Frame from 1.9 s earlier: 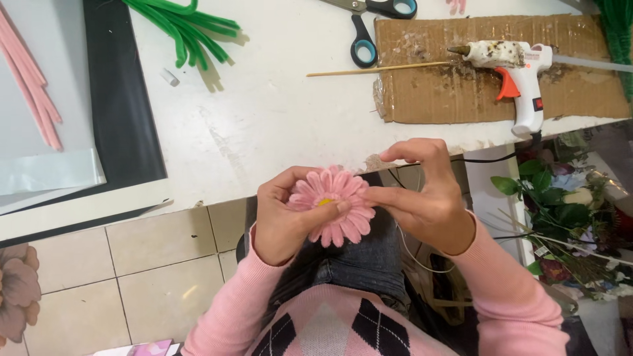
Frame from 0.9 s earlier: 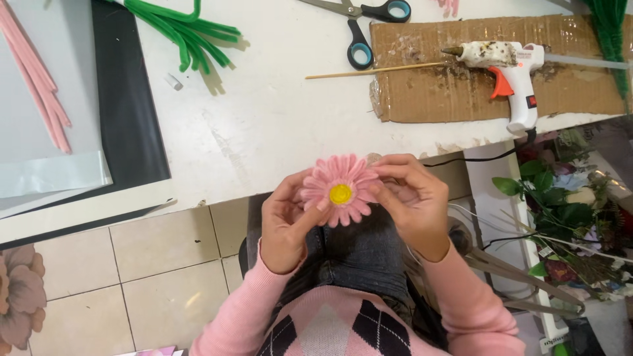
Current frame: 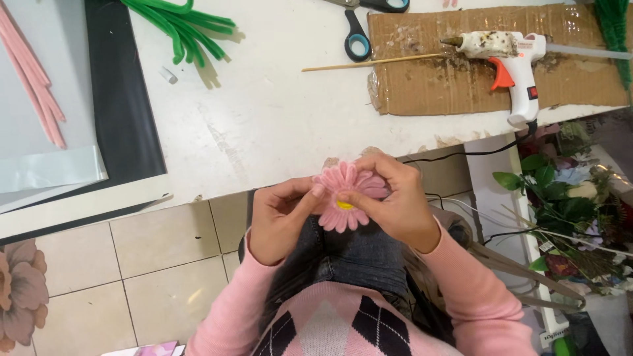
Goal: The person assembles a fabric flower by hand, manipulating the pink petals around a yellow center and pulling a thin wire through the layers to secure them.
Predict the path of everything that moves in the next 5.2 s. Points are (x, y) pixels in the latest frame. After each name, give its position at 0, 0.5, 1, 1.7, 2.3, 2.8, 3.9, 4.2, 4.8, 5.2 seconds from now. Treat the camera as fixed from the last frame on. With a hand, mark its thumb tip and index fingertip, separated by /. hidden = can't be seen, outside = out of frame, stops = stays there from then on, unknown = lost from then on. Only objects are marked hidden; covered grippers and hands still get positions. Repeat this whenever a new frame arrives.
pink flower with yellow center: (347, 199) (353, 197) (357, 197) (360, 202) (364, 210) (362, 200) (355, 203) (360, 194) (360, 198) (361, 204)
left hand: (327, 188)/(328, 188) (329, 194)/(331, 194) (330, 198)/(333, 198) (330, 198)/(338, 201) (328, 215)/(333, 211) (300, 191)/(308, 187) (327, 207)/(327, 209) (300, 186)/(312, 187) (329, 206)/(329, 203) (328, 209)/(332, 214)
right hand: (335, 195)/(349, 175) (334, 194)/(354, 178) (338, 195)/(357, 181) (345, 200)/(360, 180) (353, 205)/(359, 186) (359, 192)/(371, 178) (348, 195)/(367, 184) (358, 185)/(379, 176) (357, 190)/(379, 180) (359, 196)/(379, 186)

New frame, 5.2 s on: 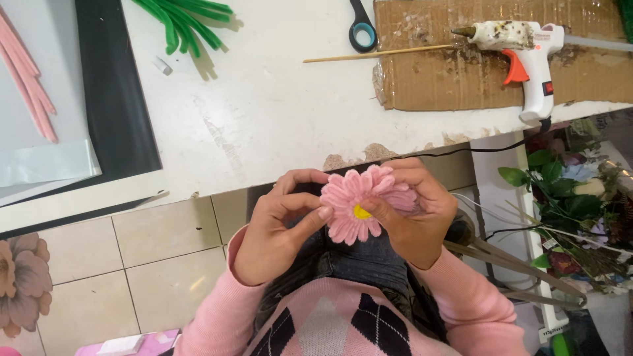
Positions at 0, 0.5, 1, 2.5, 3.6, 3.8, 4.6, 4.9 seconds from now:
pink flower with yellow center: (364, 205) (364, 216) (374, 194) (373, 191) (371, 185) (374, 179) (367, 180) (352, 173)
left hand: (329, 210)/(333, 215) (329, 221)/(333, 224) (328, 220)/(325, 202) (338, 215)/(339, 211) (345, 210)/(345, 207) (342, 214)/(340, 209) (348, 212)/(347, 207) (321, 196)/(326, 192)
right hand: (362, 197)/(383, 186) (364, 211)/(386, 194) (376, 189)/(402, 182) (378, 184)/(404, 178) (381, 176)/(402, 169) (386, 170)/(406, 163) (375, 169)/(397, 165) (374, 176)/(388, 166)

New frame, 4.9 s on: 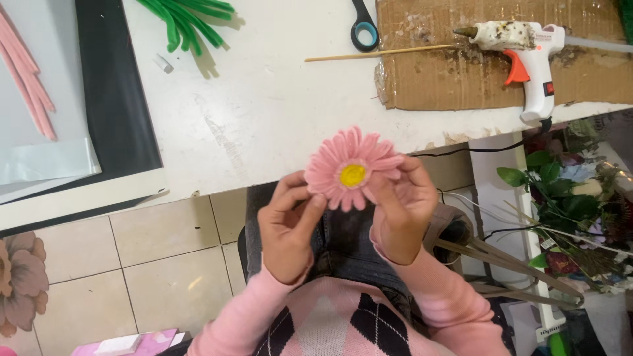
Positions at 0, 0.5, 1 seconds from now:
pink flower with yellow center: (353, 171) (352, 186) (355, 186)
right hand: (375, 175)/(389, 164) (357, 198)/(385, 193) (364, 200)/(394, 198)

